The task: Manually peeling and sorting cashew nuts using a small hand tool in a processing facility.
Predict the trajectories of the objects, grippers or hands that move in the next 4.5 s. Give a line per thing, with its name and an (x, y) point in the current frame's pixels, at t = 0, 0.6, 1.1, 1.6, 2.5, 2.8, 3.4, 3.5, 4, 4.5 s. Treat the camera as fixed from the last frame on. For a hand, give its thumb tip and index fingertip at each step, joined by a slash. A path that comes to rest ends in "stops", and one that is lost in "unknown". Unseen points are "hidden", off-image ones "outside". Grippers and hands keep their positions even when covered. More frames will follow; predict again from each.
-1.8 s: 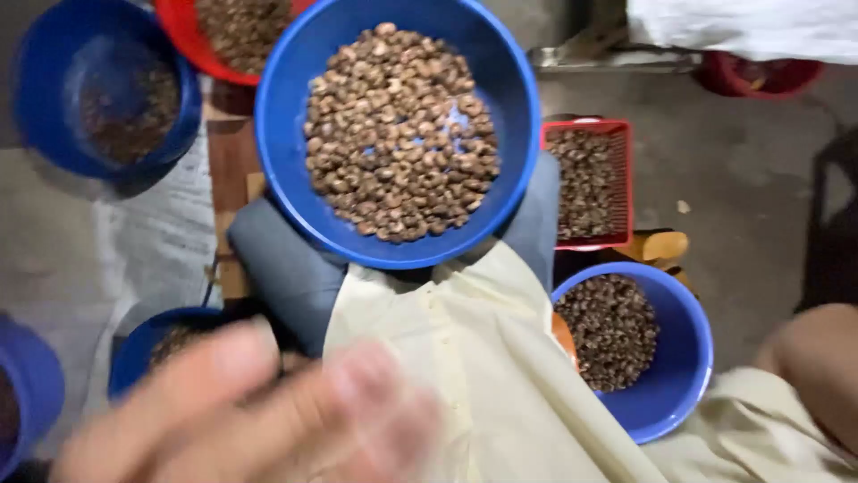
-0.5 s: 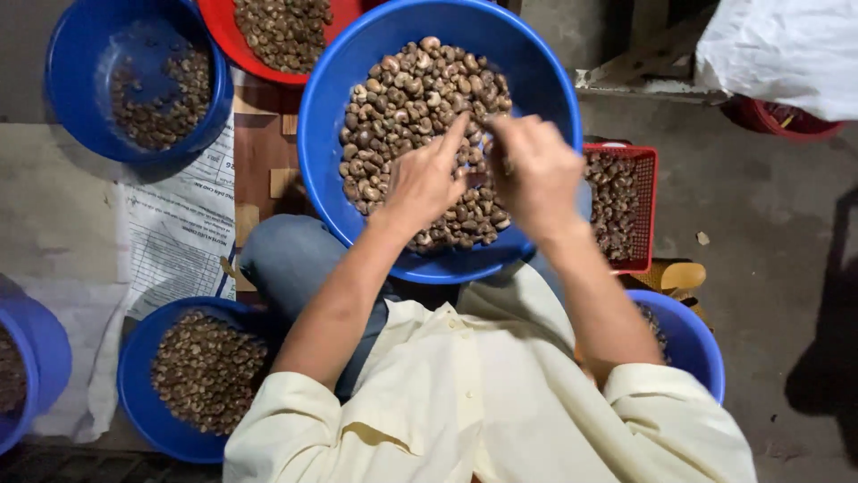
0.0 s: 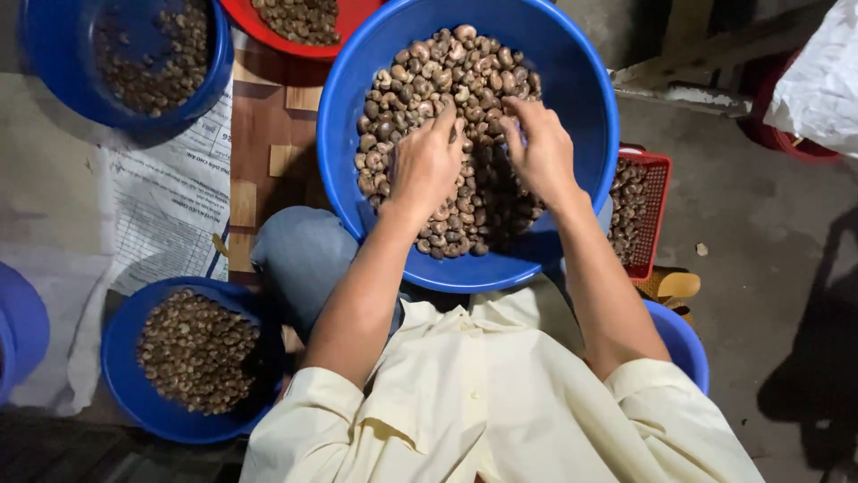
small flat metal blade: hidden (423, 138) (465, 178) (463, 182) (455, 177) (465, 183) (431, 165) (402, 155) (392, 161) (415, 146)
brown cashew nut: hidden hidden (488, 178) (497, 175) (491, 173) (501, 175) (547, 189) hidden hidden hidden
left hand: (455, 129)/(454, 113) (440, 132)/(452, 118) (488, 173)/(498, 162) (485, 175)/(494, 163) (479, 172)/(490, 162) (488, 179)/(498, 166) (456, 157)/(463, 143) (420, 149)/(430, 132) (407, 153)/(423, 137) (430, 139)/(442, 122)
right hand: (506, 133)/(504, 108) (490, 158)/(502, 148) (496, 176)/(489, 155) (495, 186)/(498, 164) (495, 181)/(495, 172) (515, 169)/(488, 182) (555, 189)/(545, 176) (618, 221)/(607, 212) (621, 294)/(629, 284) (510, 124)/(505, 100)

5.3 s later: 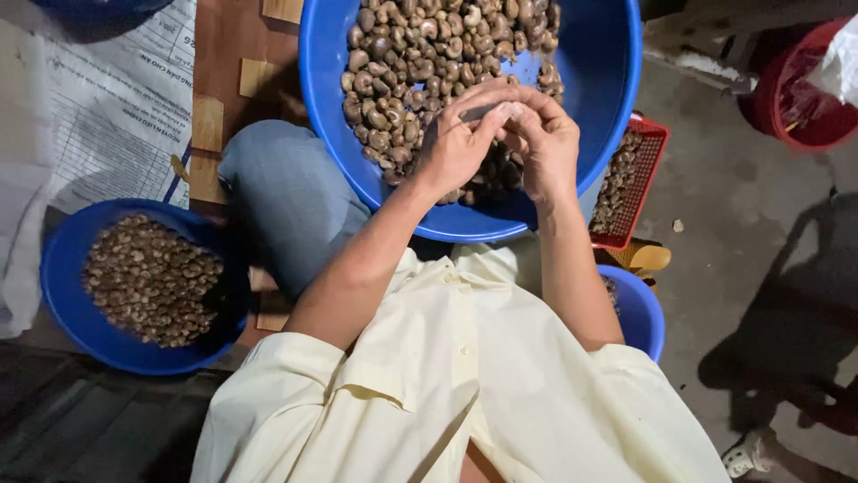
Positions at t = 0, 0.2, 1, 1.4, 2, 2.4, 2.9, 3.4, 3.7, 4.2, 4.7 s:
small flat metal blade: (473, 114) (481, 117) (484, 124) (493, 134) (481, 126) (452, 99) (453, 102) (459, 101) (464, 99) (484, 116) (480, 120)
brown cashew nut: (513, 109) (518, 113) (518, 124) (532, 127) (526, 127) hidden hidden hidden hidden hidden hidden
left hand: (505, 110)/(521, 96) (505, 118)/(516, 102) (517, 120)/(527, 109) (520, 138)/(533, 121) (516, 132)/(528, 120) (482, 94)/(494, 82) (481, 101)/(493, 88) (479, 100)/(489, 84) (485, 98)/(494, 83) (508, 117)/(524, 105) (508, 123)/(518, 109)
right hand: (518, 111)/(515, 94) (516, 127)/(521, 108) (523, 134)/(521, 119) (524, 138)/(530, 103) (521, 137)/(526, 103) (619, 196)/(620, 179) (588, 286)/(602, 287) (507, 129)/(520, 105) (499, 134)/(511, 119) (515, 136)/(523, 106) (511, 140)/(525, 110)

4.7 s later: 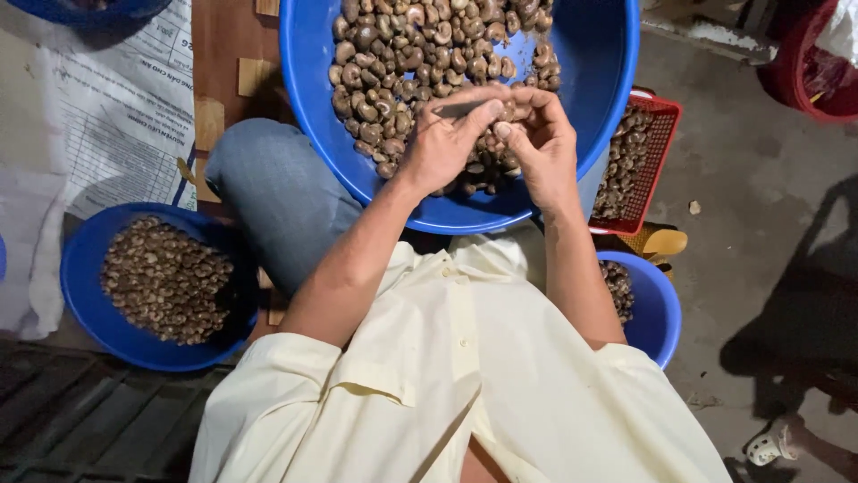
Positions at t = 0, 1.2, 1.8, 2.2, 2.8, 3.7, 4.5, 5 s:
small flat metal blade: (468, 109) (471, 118) (459, 106) (437, 89) (435, 88) (463, 100) (461, 111) (462, 111)
brown cashew nut: (513, 113) (526, 112) (545, 115) hidden hidden hidden hidden hidden
left hand: (496, 110)/(507, 94) (506, 117)/(518, 96) (491, 107)/(503, 87) (466, 84)/(473, 65) (463, 85)/(472, 68) (482, 99)/(493, 86) (490, 109)/(503, 93) (491, 112)/(501, 91)
right hand: (502, 127)/(515, 95) (537, 117)/(518, 90) (557, 133)/(548, 102) (608, 240)/(599, 241) (587, 162)/(590, 131) (509, 103)/(502, 89) (504, 109)/(512, 90) (493, 115)/(514, 103)

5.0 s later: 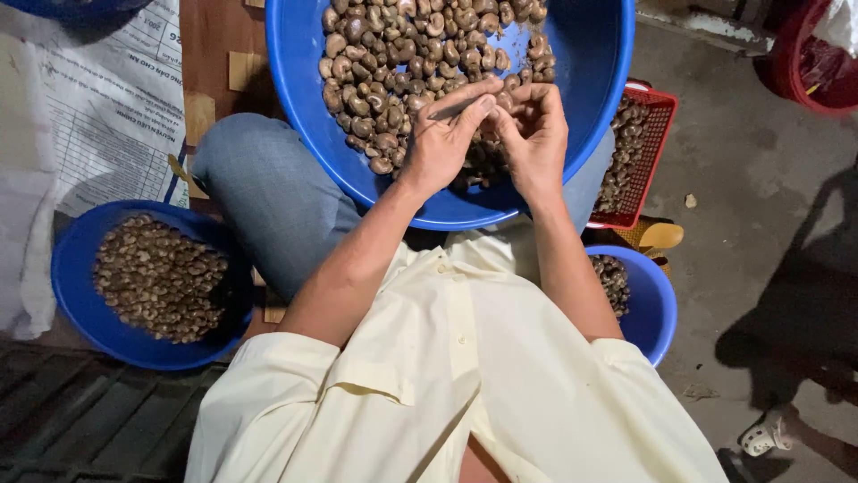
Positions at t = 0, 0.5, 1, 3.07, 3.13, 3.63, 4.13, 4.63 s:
small flat metal blade: (460, 107) (454, 105) (446, 99) (438, 92) (438, 92) (399, 76) (414, 76) (415, 79)
brown cashew nut: (503, 102) (500, 103) (576, 138) hidden hidden hidden hidden hidden
left hand: (489, 108)/(499, 86) (485, 107)/(497, 85) (473, 95)/(488, 79) (466, 85)/(474, 76) (464, 85)/(473, 77) (421, 58)/(429, 31) (439, 60)/(446, 42) (442, 62)/(449, 48)
right hand: (492, 111)/(513, 98) (489, 113)/(514, 101) (556, 140)/(580, 128) unknown

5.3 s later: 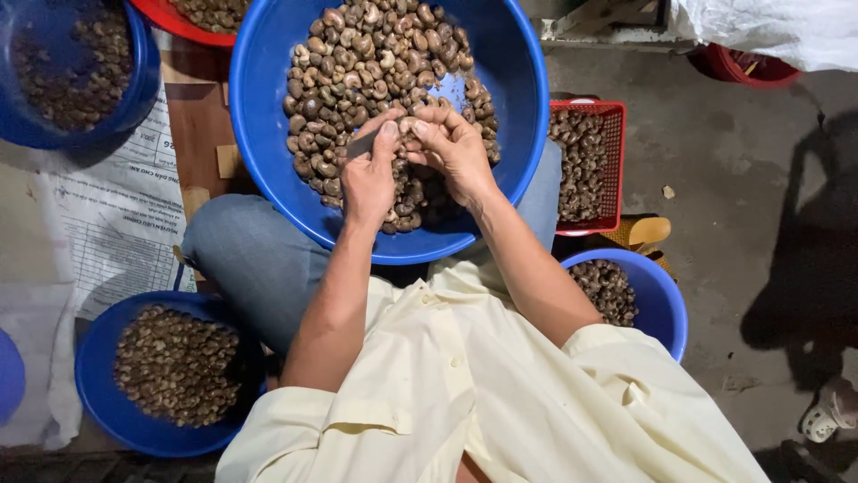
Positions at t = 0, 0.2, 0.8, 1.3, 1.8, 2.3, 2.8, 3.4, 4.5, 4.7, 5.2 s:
right hand: (417, 124)/(419, 118) (419, 122)/(418, 116) (418, 125)/(425, 110) (415, 130)/(415, 108) (427, 121)/(419, 109) (418, 129)/(416, 112) (408, 140)/(407, 115) (414, 139)/(410, 122) (585, 257)/(585, 260) (590, 280)/(599, 275) (462, 146)/(459, 125)

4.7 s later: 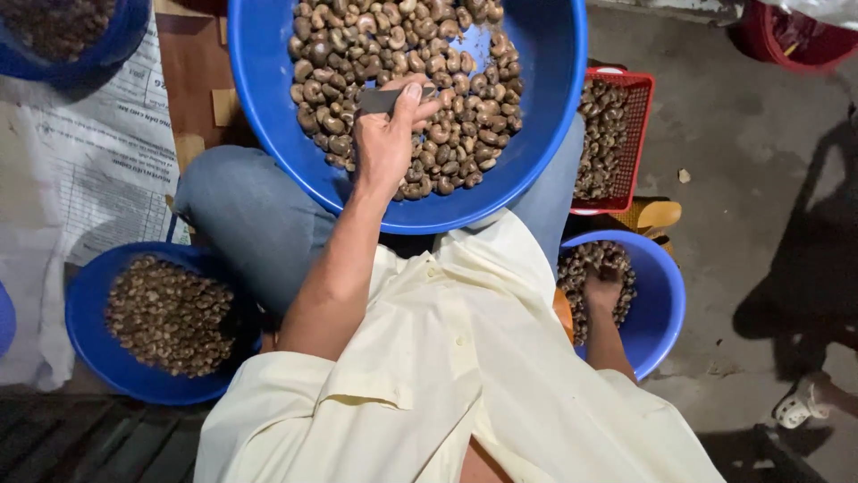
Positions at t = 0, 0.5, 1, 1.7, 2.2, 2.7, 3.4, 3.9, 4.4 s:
small flat metal blade: (393, 101) (383, 97) (379, 99) (375, 104) (376, 106) (379, 106) (373, 104) (384, 104) (376, 104)
left hand: (413, 93)/(422, 78) (403, 87)/(413, 75) (402, 90)/(407, 76) (404, 90)/(410, 76) (398, 88)/(402, 74) (402, 95)/(407, 75) (395, 90)/(406, 76) (401, 92)/(413, 80) (396, 92)/(405, 82)
right hand: (591, 265)/(600, 261) (488, 115)/(488, 91) (424, 111)/(427, 92) (424, 102)/(421, 75) (424, 104)/(422, 81) (425, 105)/(425, 100) (599, 167)/(598, 162) (599, 253)/(608, 239) (442, 145)/(443, 114)

